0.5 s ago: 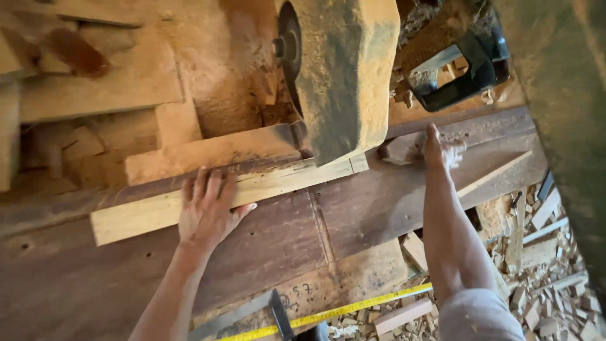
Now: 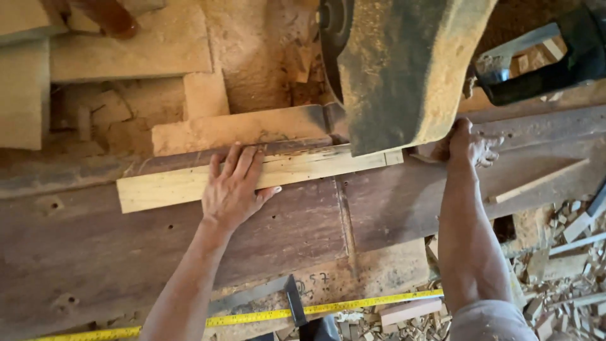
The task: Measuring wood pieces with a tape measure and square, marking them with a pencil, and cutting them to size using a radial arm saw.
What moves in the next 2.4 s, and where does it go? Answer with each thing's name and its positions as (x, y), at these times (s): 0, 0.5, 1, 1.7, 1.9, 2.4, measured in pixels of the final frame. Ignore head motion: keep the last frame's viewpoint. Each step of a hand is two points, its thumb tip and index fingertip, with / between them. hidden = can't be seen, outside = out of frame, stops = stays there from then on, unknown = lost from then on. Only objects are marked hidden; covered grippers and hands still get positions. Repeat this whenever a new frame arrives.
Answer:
radial arm saw head with black handle: (407, 66) (407, 66) (407, 66) (414, 51) (421, 70) (434, 101)
left hand: (273, 191)/(261, 154) (277, 191)/(264, 154) (286, 190)/(272, 151) stops
right hand: (461, 112)/(450, 119) (457, 109)/(452, 119) (474, 126)/(517, 129) (540, 82)/(547, 92) (548, 121)/(553, 123) (563, 168)/(553, 182)

